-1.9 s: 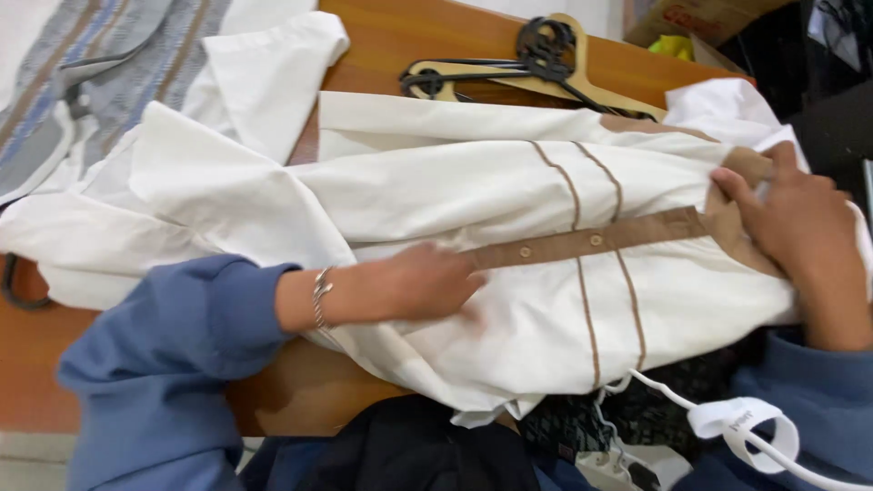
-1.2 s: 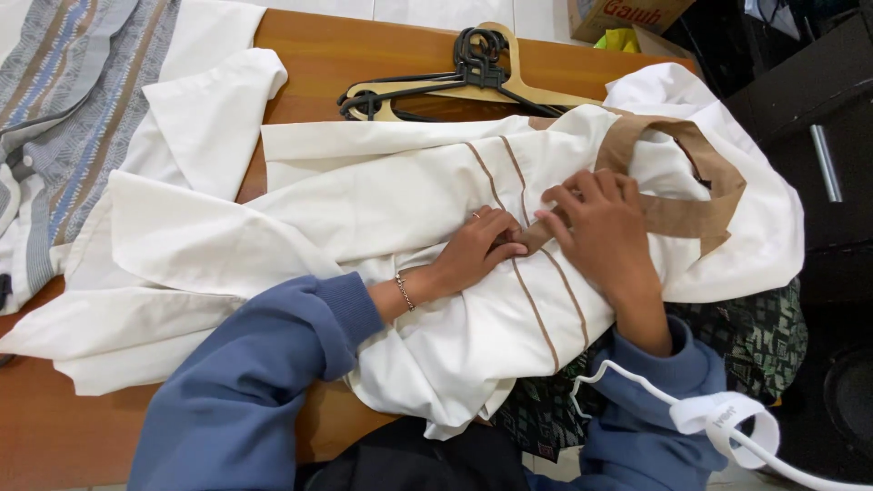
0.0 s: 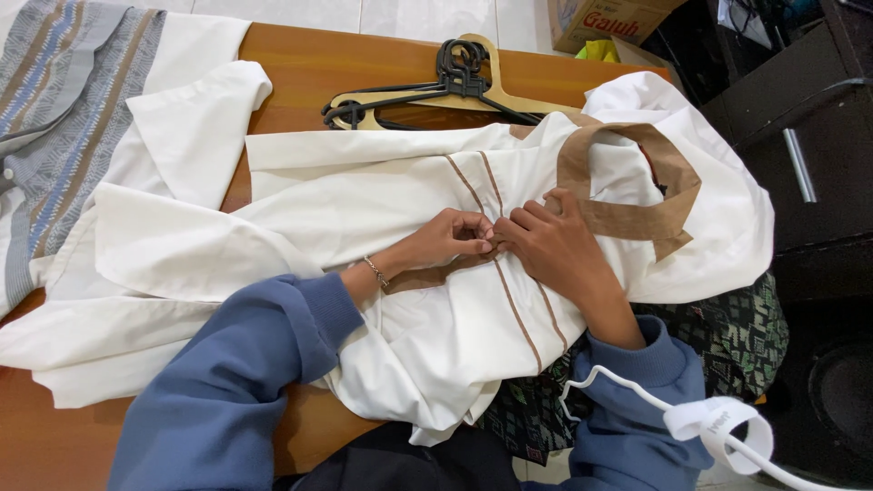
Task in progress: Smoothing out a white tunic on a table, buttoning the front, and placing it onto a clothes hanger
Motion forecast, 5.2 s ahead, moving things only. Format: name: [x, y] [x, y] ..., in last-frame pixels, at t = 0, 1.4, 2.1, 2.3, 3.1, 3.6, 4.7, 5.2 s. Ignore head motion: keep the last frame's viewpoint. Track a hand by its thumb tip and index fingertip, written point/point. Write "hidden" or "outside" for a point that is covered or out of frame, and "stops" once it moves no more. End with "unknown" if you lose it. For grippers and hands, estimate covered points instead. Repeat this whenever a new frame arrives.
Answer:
left hand: [493, 250]/[491, 245] [490, 241]/[486, 232] [487, 236]/[484, 228] [487, 236]/[484, 230] [486, 235]/[485, 224] [488, 237]/[483, 224] [487, 234]/[488, 218] [485, 233]/[489, 221]

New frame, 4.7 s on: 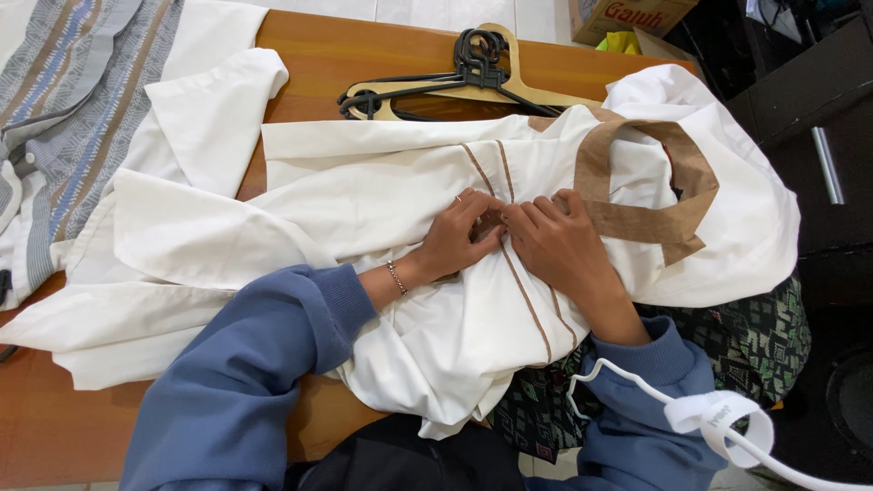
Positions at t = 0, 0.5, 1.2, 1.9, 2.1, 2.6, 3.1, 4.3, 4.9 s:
white tunic with brown trim: [426, 232] [427, 232] [424, 233] [435, 261] [437, 260] [435, 261] [432, 268] [440, 283] [440, 290]
left hand: [502, 227]/[503, 211] [500, 226]/[505, 214] [500, 219]/[500, 209] [493, 237]/[489, 227] [495, 232]/[492, 223] [487, 241]/[487, 241] [483, 254]/[479, 253] [476, 230]/[487, 216] [474, 237]/[472, 224]
right hand: [512, 224]/[514, 218] [511, 224]/[512, 221] [514, 222]/[515, 216] [558, 189]/[566, 183] [542, 214]/[532, 214] [495, 243]/[500, 238] [494, 256]/[493, 255] [488, 230]/[492, 225] [496, 229]/[489, 227]

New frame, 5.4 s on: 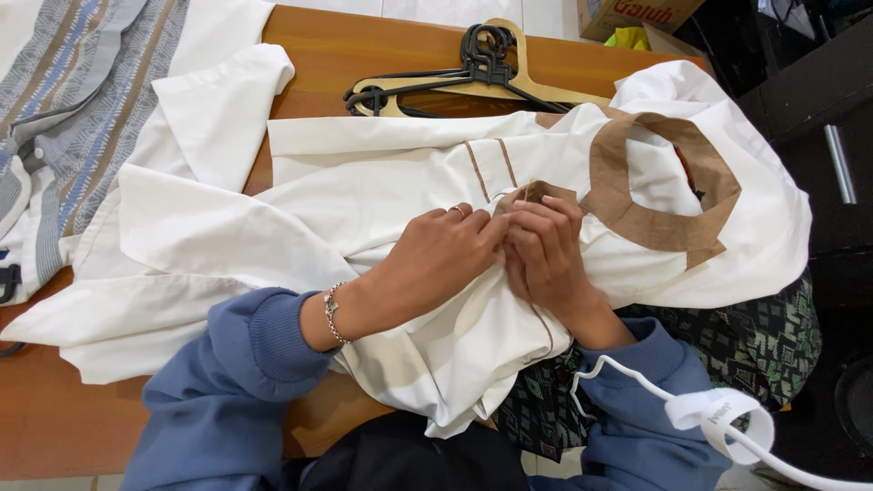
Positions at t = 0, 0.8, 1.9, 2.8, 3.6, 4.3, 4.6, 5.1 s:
white tunic with brown trim: [447, 293] [445, 280] [356, 232] [346, 234] [340, 237] [363, 248] stops
black plastic hanger: [484, 75] [484, 75] [484, 75] [480, 76] [452, 17] [671, 159] [586, 145] [529, 136]
left hand: [492, 255]/[490, 232] [455, 238]/[477, 229] [454, 219]/[451, 180] [454, 217]/[450, 182] [443, 205]/[449, 178] [411, 65]/[396, 83] [387, 61]/[394, 54] [398, 75]/[406, 60]
right hand: [505, 242]/[507, 235] [570, 218]/[594, 190] [489, 299]/[470, 268] [510, 117]/[517, 86] [511, 49]/[508, 43] [715, 159]/[711, 120] [659, 179]/[646, 165] [585, 168]/[569, 134]

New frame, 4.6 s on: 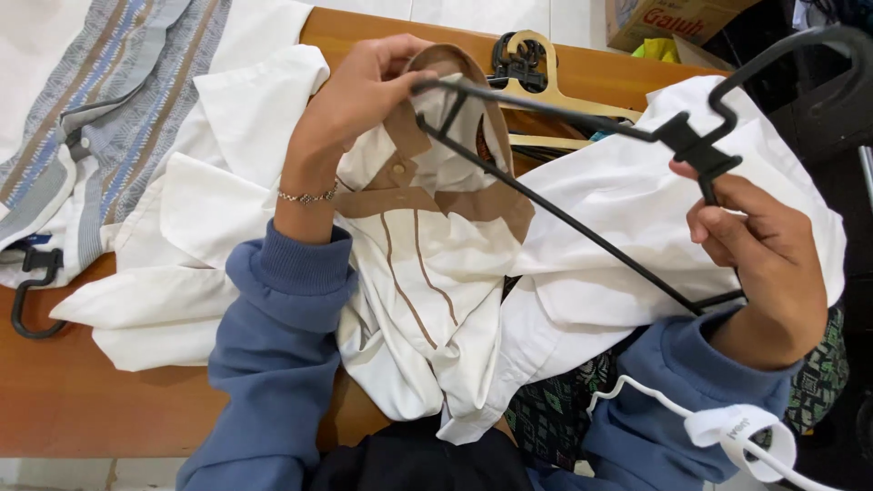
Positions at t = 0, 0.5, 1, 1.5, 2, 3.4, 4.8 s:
white tunic with brown trim: [402, 252] [403, 253] [409, 268] [421, 268] [409, 269] [408, 265] [404, 248]
black plastic hanger: [634, 170] [577, 159] [556, 185] [568, 188] [490, 165] [387, 122] [393, 88]
left hand: [438, 77]/[444, 70] [449, 92]/[458, 78] [519, 171]/[573, 115] [508, 177]/[491, 147] [379, 103]/[389, 113] [264, 71]/[313, 41] [278, 58]/[336, 16]
right hand: [705, 207]/[690, 192] [629, 192]/[614, 157] [566, 198]/[560, 182] [582, 216]/[574, 224] [598, 244]/[567, 220] [601, 197]/[590, 190] [521, 203]/[538, 172]

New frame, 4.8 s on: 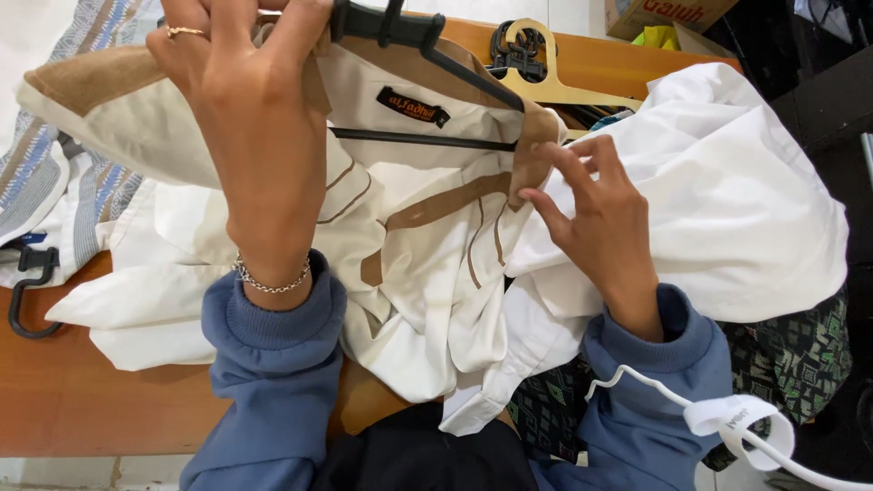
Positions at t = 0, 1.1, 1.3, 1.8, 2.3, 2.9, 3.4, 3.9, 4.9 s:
white tunic with brown trim: [402, 239] [424, 232] [429, 233] [513, 210] [513, 247] [520, 240] [518, 254] [514, 249] [513, 242]
black plastic hanger: [389, 75] [477, 91] [516, 119] outside [773, 184] stops
left hand: [269, 44]/outside [389, 33]/[451, 13] [471, 57]/[506, 32] [447, 278]/[504, 246] [453, 237]/[445, 212] [487, 234]/[515, 244] [460, 223]/[476, 257] [455, 231]/[500, 262] [499, 214]/[500, 219]
right hand: [521, 192]/[539, 160] [602, 208]/[647, 187] [560, 231]/[590, 147] [843, 232]/[858, 238] [828, 210]/[818, 196] [695, 192]/[694, 160] [740, 195]/[731, 193] [630, 266]/[594, 244] [661, 247]/[667, 224]

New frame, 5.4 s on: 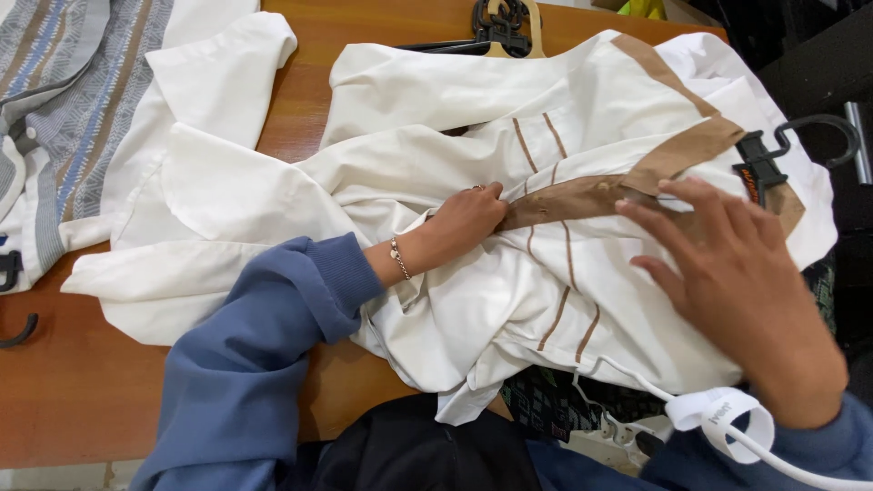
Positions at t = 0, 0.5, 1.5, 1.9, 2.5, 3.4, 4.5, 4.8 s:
white tunic with brown trim: [505, 225] [499, 228] [482, 215] stops
left hand: [486, 214]/[489, 222] [495, 198]/[499, 200] [511, 206]/[510, 191] [504, 193]/[509, 182] [505, 199]/[508, 189] [507, 204]/[508, 184] [510, 214]/[506, 182] [513, 215]/[506, 191]
right hand: [635, 269]/[626, 204] [577, 300]/[560, 252] [507, 201]/[521, 188] [516, 203]/[506, 181] [513, 197]/[513, 204] [509, 204]/[508, 202] [508, 207]/[513, 203] [513, 205]/[519, 205]

